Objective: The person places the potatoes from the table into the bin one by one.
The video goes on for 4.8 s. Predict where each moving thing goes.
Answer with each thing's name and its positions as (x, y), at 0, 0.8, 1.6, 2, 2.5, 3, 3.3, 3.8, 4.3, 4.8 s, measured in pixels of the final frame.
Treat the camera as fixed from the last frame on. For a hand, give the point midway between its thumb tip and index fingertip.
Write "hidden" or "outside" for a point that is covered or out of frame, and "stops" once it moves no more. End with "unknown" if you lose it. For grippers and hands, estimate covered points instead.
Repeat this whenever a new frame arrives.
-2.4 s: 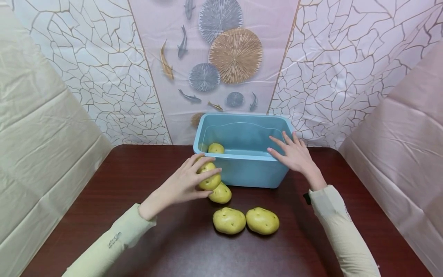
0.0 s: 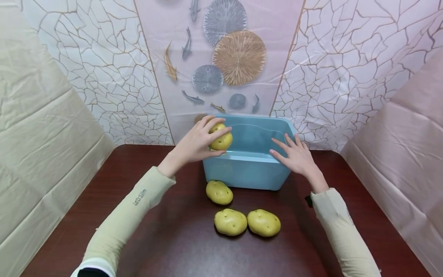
yellow potato: (220, 137) (226, 132) (231, 129) (233, 127) (235, 126) (236, 126) (237, 126) (238, 127) (239, 127) (270, 154)
left hand: (233, 141) (239, 137) (243, 134) (244, 131) (247, 130) stops

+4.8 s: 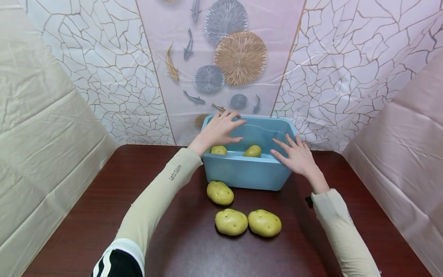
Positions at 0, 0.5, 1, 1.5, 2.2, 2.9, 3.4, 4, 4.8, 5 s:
left hand: (249, 131) (251, 132) (251, 135) (249, 140) (246, 146) (244, 151) (243, 157) (245, 169) (243, 184) (243, 187)

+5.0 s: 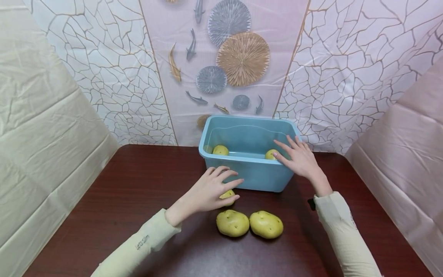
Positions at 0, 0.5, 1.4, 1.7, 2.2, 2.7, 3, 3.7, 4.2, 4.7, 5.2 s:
left hand: (245, 188) (243, 193) (241, 202) (238, 204) (238, 212) (240, 224) (241, 227) (242, 228) stops

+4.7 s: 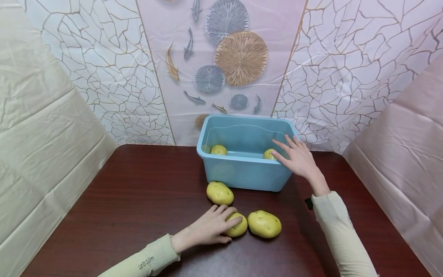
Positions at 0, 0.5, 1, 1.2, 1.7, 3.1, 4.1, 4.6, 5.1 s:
yellow potato: (233, 224) (233, 224) (232, 224) (232, 224) (231, 224) (231, 219) (230, 209) (233, 203) (233, 195)
left hand: (242, 228) (242, 229) (241, 229) (241, 229) (239, 229) (239, 224) (240, 212) (241, 208) (241, 200)

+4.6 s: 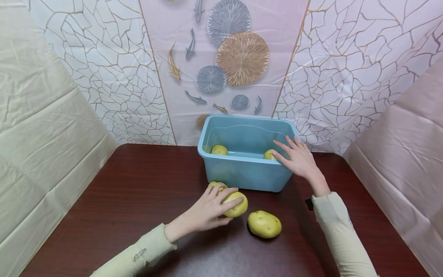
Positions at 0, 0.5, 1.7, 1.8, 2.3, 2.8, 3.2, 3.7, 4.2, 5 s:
yellow potato: (233, 203) (234, 195) (236, 177) (236, 176) (235, 169) (233, 163) (234, 158) (233, 153) (232, 150) (233, 143)
left hand: (242, 208) (242, 200) (243, 182) (243, 180) (243, 173) (242, 167) (243, 162) (242, 157) (242, 154) (242, 147)

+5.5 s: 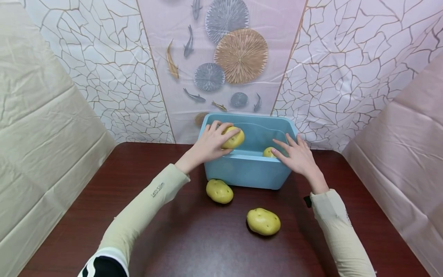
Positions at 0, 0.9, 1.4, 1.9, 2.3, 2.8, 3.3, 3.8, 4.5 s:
yellow potato: (231, 138) (232, 129) (233, 125) (233, 124) hidden hidden hidden hidden hidden
left hand: (241, 140) (242, 132) (243, 128) (243, 125) (244, 123) (243, 126) (242, 130) (241, 134) (241, 141)

